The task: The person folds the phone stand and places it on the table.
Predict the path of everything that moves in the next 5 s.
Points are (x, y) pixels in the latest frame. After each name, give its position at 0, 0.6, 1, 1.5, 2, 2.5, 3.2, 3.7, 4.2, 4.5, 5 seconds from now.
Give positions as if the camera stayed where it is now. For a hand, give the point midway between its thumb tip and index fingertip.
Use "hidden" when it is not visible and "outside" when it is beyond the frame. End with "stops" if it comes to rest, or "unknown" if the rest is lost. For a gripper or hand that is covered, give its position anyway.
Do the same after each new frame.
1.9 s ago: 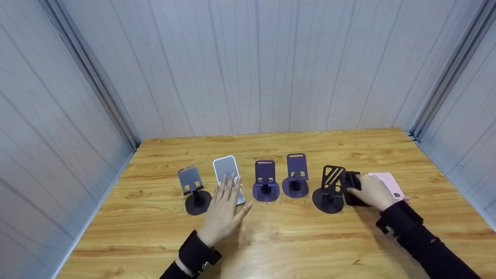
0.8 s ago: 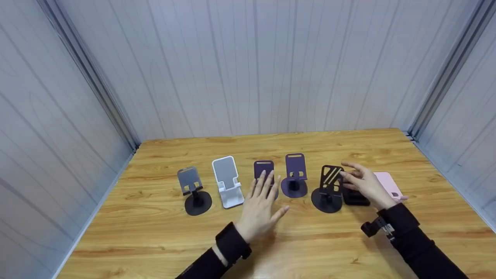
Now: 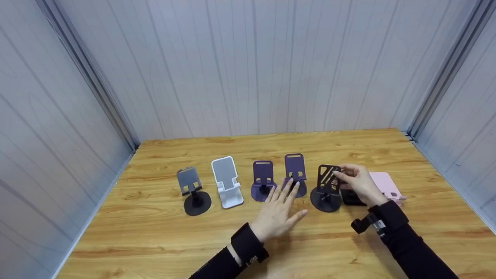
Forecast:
black slotted round-base phone stand: (326, 188) (324, 179) (316, 180) (309, 185) (305, 182) (302, 184) (304, 189) (302, 185) (300, 183) (299, 185) (298, 189)
left hand: (299, 195) (296, 185) (293, 187) (295, 192) (290, 188) (285, 185) (287, 183) (286, 183) (286, 184) (288, 185) (291, 187)
right hand: (330, 170) (331, 163) (324, 166) (318, 169) (318, 173) (314, 178) (310, 186) (311, 178) (303, 179) (303, 181) (300, 186)

